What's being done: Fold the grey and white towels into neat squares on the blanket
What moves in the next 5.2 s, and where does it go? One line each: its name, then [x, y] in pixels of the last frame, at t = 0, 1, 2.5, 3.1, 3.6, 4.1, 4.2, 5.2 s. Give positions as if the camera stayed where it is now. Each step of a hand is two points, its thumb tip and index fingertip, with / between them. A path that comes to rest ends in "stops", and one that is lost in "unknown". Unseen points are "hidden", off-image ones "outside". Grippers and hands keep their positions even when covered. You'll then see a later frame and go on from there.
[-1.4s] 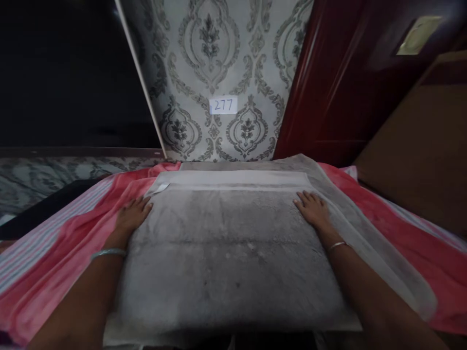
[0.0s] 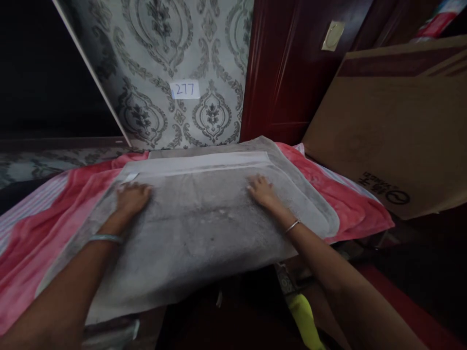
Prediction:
right hand: [248, 187]/[249, 178] [289, 211]/[289, 202] [222, 219]/[220, 207] [221, 217]/[218, 206] [220, 219]/[218, 207] [218, 213]/[216, 201] [218, 212]/[216, 199] [246, 182]/[245, 175]

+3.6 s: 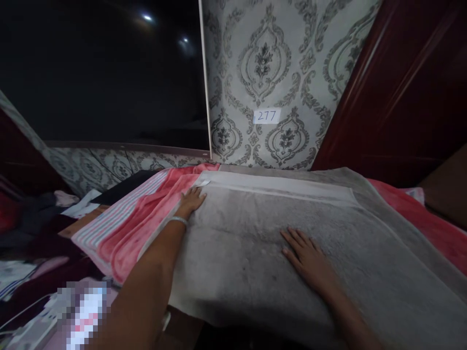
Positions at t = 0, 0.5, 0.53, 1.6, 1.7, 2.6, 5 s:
grey towel with white band: [264, 243] [264, 243] [264, 243] [264, 243] [264, 243] [264, 243] [283, 245]
left hand: [207, 195]/[204, 189] [231, 202]/[228, 193] [234, 205]/[232, 196] [235, 208]/[236, 199] [235, 208]/[235, 199] [239, 210]/[240, 200] [173, 212]/[174, 204]
right hand: [284, 249]/[281, 234] [283, 243]/[281, 227] [283, 241]/[282, 225] [322, 216]/[320, 206] [321, 212]/[318, 203] [310, 228]/[305, 214] [452, 274]/[450, 263]

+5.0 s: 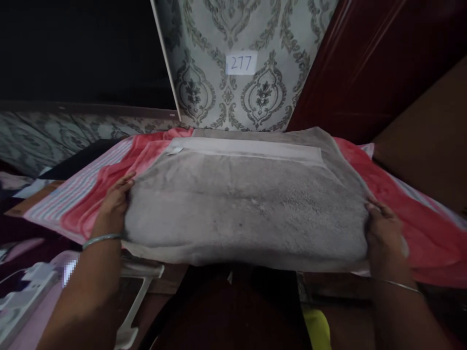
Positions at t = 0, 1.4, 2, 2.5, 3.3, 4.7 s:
left hand: [137, 182]/[137, 174] [137, 182]/[140, 182] [205, 204]/[209, 193] [205, 203]/[209, 197] [204, 203]/[209, 198] [202, 199]/[205, 195]

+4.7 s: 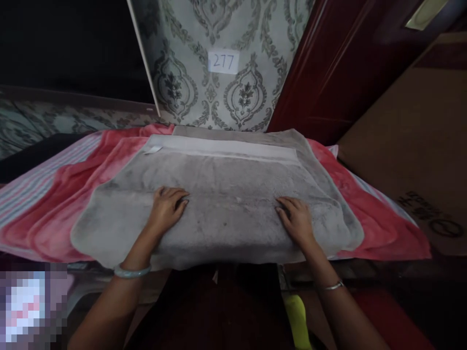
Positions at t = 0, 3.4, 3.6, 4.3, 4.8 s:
grey towel with white band: [225, 200] [229, 202] [228, 201] [222, 199] [216, 197]
left hand: [186, 200]/[189, 196] [108, 201]/[111, 199] [135, 204]/[139, 198] [139, 196]/[138, 199] [131, 196]/[132, 199]

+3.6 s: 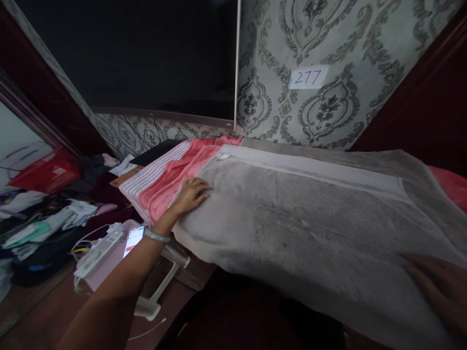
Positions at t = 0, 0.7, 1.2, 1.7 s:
grey towel with white band: [290, 216] [284, 212] [278, 208] [279, 209]
right hand: [407, 267]/[397, 261] [402, 256]/[394, 252] [413, 257]/[402, 254] [412, 258]/[401, 253]

